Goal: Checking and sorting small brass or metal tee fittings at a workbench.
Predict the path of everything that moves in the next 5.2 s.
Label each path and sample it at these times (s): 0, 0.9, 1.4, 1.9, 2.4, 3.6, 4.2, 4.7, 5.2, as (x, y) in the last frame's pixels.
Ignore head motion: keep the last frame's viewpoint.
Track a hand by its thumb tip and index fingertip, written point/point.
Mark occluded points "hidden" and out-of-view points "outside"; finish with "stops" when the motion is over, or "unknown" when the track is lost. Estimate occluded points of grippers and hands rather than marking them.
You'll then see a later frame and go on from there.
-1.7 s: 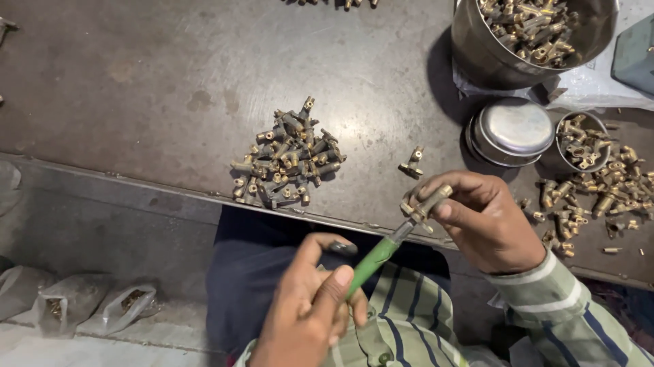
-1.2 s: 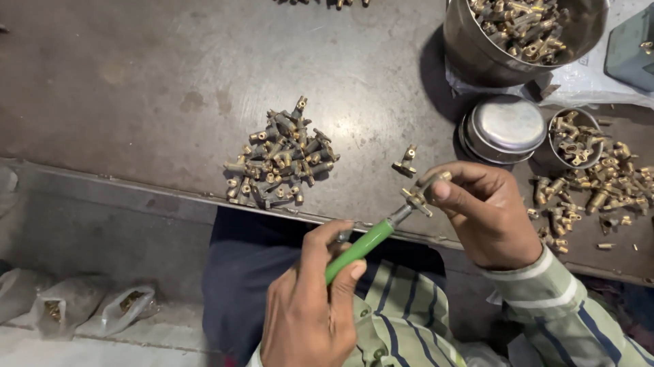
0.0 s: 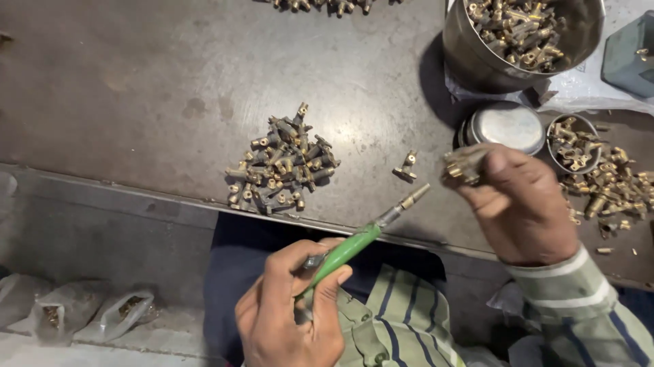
green-handled tool: (345, 252) (345, 251) (330, 253) (277, 261) (303, 249) (297, 274) (333, 256) (352, 247) (448, 273)
brass tee fitting: (465, 167) (412, 209) (576, 30) hidden hidden hidden hidden hidden hidden
brass tee fitting: (322, 161) (322, 161) (322, 161) (321, 159) (354, 175) (314, 229) (419, 180) hidden hidden
left hand: (343, 264)/(318, 248) (317, 272)/(320, 243) (335, 261)/(307, 230) (280, 273)/(251, 249) (302, 253)/(277, 230) (288, 283)/(278, 261) (318, 264)/(310, 227) (356, 257)/(309, 206) (361, 273)/(334, 198)
right hand: (499, 161)/(471, 156) (429, 209)/(415, 193) (645, 30)/(615, 13) (337, 164)/(346, 152) (371, 184)/(371, 171) (410, 185)/(402, 176) (439, 154)/(412, 160) (373, 231)/(353, 221) (427, 227)/(403, 211)

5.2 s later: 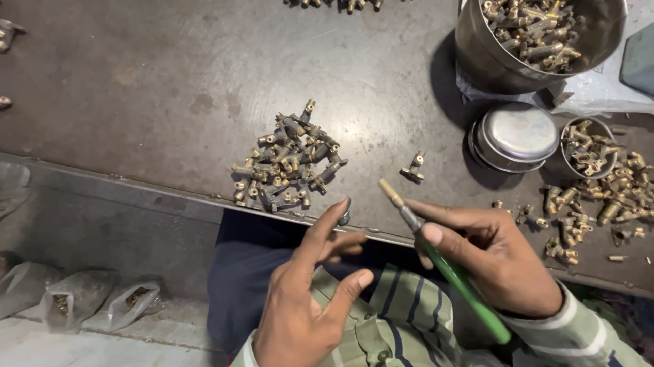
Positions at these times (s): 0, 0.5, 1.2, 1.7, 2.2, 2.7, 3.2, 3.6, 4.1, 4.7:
green-handled tool: (453, 277) (467, 293) (462, 279) (324, 235) (348, 244) (346, 248) (352, 246) (357, 241) (347, 248) (361, 256)
brass tee fitting: hidden hidden hidden (392, 206) (430, 196) (426, 189) (415, 191) (417, 189) (420, 193) (452, 170)
left hand: (364, 275)/(339, 199) (349, 261)/(368, 204) (361, 261)/(370, 199) (309, 250)/(293, 228) (325, 250)/(328, 226) (331, 257)/(317, 226) (350, 250)/(329, 218) (354, 253)/(339, 219) (345, 252)/(328, 219) (339, 265)/(335, 236)
right hand: (432, 230)/(409, 212) (431, 244)/(401, 227) (437, 225)/(393, 215) (407, 193)/(379, 181) (448, 189)/(420, 159) (454, 198)/(433, 171) (434, 190)/(420, 176) (435, 182)/(422, 174) (432, 185)/(414, 170) (458, 189)/(439, 180)

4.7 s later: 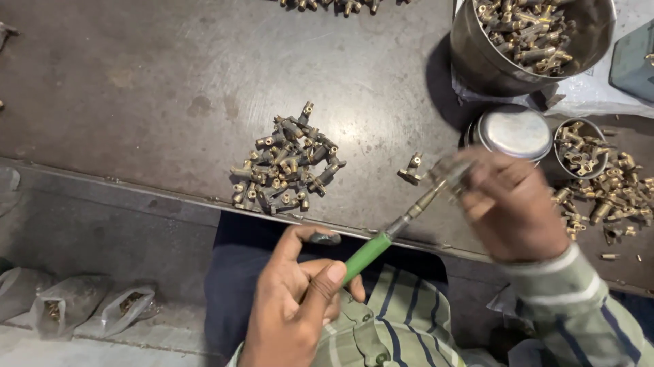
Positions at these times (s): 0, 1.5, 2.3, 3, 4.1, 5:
green-handled tool: (362, 259) (323, 253) (271, 263) (316, 257) (373, 269) (446, 271)
brass tee fitting: (453, 174) (560, 47) hidden hidden hidden hidden
brass tee fitting: (327, 175) (327, 175) (319, 186) (369, 215) hidden hidden
left hand: (340, 268)/(335, 238) (323, 258)/(296, 224) (270, 268)/(243, 243) (307, 277)/(300, 236) (366, 265)/(334, 213) (357, 262)/(327, 194)
right hand: (457, 192)/(438, 184) (562, 70)/(552, 79) (332, 195)/(318, 180) (375, 225)/(357, 211) (392, 230)/(367, 217) (419, 212)/(392, 213)

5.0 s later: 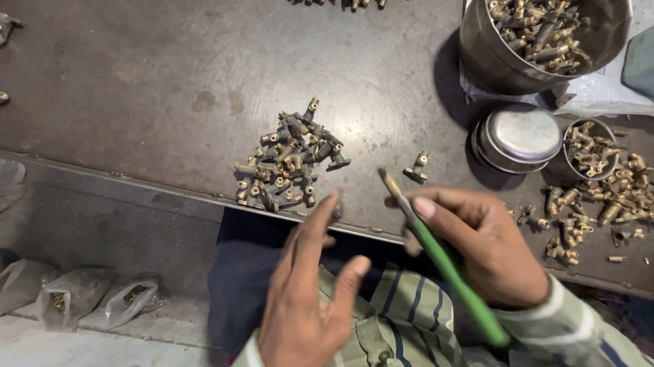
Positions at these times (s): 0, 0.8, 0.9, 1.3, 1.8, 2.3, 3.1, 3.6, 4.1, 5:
green-handled tool: (450, 270) (352, 228) (341, 244) (336, 234) (340, 229) (333, 244) (358, 251) (349, 244) (344, 241) (351, 244)
brass tee fitting: hidden (408, 186) (418, 192) (404, 180) (402, 181) (408, 196) (399, 192) (415, 172) (408, 195) (418, 201)
left hand: (360, 261)/(330, 192) (324, 248)/(332, 225) (321, 249)/(316, 218) (318, 249)/(314, 219) (311, 261)/(326, 235) (314, 261)/(304, 232) (344, 264)/(345, 242) (346, 250)/(330, 216) (327, 257)/(328, 234) (320, 274)/(328, 246)
right hand: (423, 211)/(395, 211) (434, 177)/(407, 160) (436, 192)/(406, 166) (425, 191)/(409, 176) (420, 192)/(402, 184) (432, 187)/(414, 178) (417, 183)/(402, 176) (439, 161)/(420, 149) (421, 197)/(407, 191) (447, 179)/(421, 183)

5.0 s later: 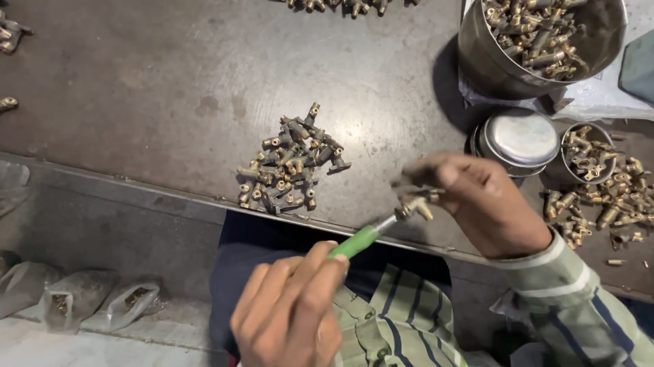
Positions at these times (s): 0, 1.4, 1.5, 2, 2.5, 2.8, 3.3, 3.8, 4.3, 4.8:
green-handled tool: (349, 249) (306, 249) (324, 247) (336, 242) (308, 267) (301, 282) (315, 267) (365, 286) (462, 288) (469, 269)
brass tee fitting: (338, 162) (368, 184) (372, 193) (373, 199) (350, 219) (344, 231) (350, 219) (395, 228) (454, 240) (464, 217)
left hand: (318, 278)/(326, 250) (302, 260)/(282, 231) (319, 260)/(306, 230) (330, 265)/(325, 230) (296, 289)/(296, 258) (303, 289)/(284, 252) (317, 273)/(298, 248) (355, 275)/(351, 235) (332, 258)/(363, 193) (317, 229)/(373, 155)
right hand: (444, 184)/(419, 188) (376, 195)/(372, 193) (385, 205)/(380, 205) (377, 218)/(379, 212) (355, 242)/(358, 230) (352, 251)/(355, 242) (362, 217)/(353, 201) (381, 257)/(357, 248) (417, 243)/(395, 224) (417, 221)/(393, 207)

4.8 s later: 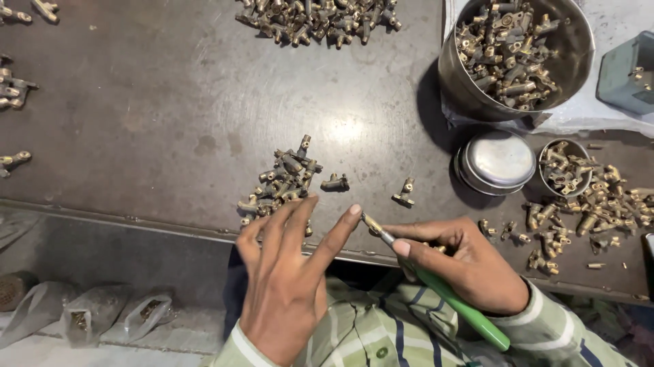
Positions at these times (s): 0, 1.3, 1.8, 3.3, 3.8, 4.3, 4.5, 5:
green-handled tool: (448, 293) (321, 255) (312, 250) (325, 253) (324, 249) (355, 244) (329, 242) (316, 255)
brass tee fitting: (439, 249) (387, 201) (383, 186) (387, 207) (392, 189) (405, 190) (389, 189) (384, 206)
left hand: (309, 266)/(354, 205) (308, 259)/(293, 227) (307, 256)/(293, 229) (317, 262)/(306, 237) (325, 249)/(310, 231) (343, 257)/(330, 220) (323, 254)/(312, 230) (313, 263)/(296, 231)
right hand: (400, 250)/(380, 234) (402, 208)/(382, 175) (398, 187)/(383, 177) (434, 192)/(440, 218) (413, 179)/(400, 172) (431, 181)/(416, 166) (404, 187)/(388, 173) (394, 202)/(384, 197)

